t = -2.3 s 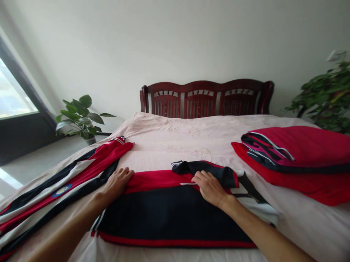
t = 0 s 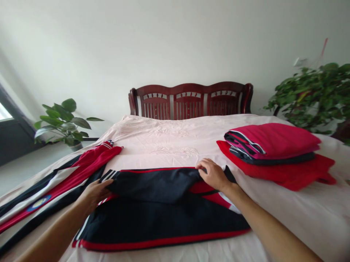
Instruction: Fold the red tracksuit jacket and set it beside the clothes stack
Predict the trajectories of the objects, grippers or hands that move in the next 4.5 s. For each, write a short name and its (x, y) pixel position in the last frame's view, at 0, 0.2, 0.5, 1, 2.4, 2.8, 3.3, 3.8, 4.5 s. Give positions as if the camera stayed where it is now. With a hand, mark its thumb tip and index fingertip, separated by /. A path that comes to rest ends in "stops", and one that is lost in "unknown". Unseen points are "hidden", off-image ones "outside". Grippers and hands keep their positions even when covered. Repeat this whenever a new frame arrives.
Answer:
red and navy tracksuit jacket: (167, 206) (165, 206) (167, 206) (167, 206) (163, 203) (160, 203) (165, 203) stops
left hand: (115, 181)/(110, 180) (115, 181)/(110, 174) (175, 202)/(172, 187) (182, 208)/(188, 200) (136, 191)/(135, 178) unknown
right hand: (201, 170)/(196, 169) (206, 185)/(193, 179) (203, 165)/(202, 163) (208, 161)/(206, 159) (184, 173)/(191, 166) (175, 192)/(181, 178) (201, 192)/(205, 179) (187, 172)/(193, 162) (185, 172)/(190, 163)

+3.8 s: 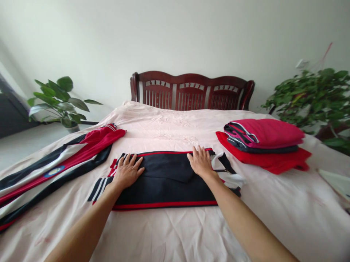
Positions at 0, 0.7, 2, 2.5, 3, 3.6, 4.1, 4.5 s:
red and navy tracksuit jacket: (168, 180) (170, 179) (181, 178) (194, 179) (194, 179) (194, 178) (193, 177) (193, 181)
left hand: (143, 167)/(142, 157) (111, 163)/(110, 164) unknown
right hand: (190, 154)/(195, 147) (188, 155)/(192, 147) (154, 152)/(140, 149) unknown

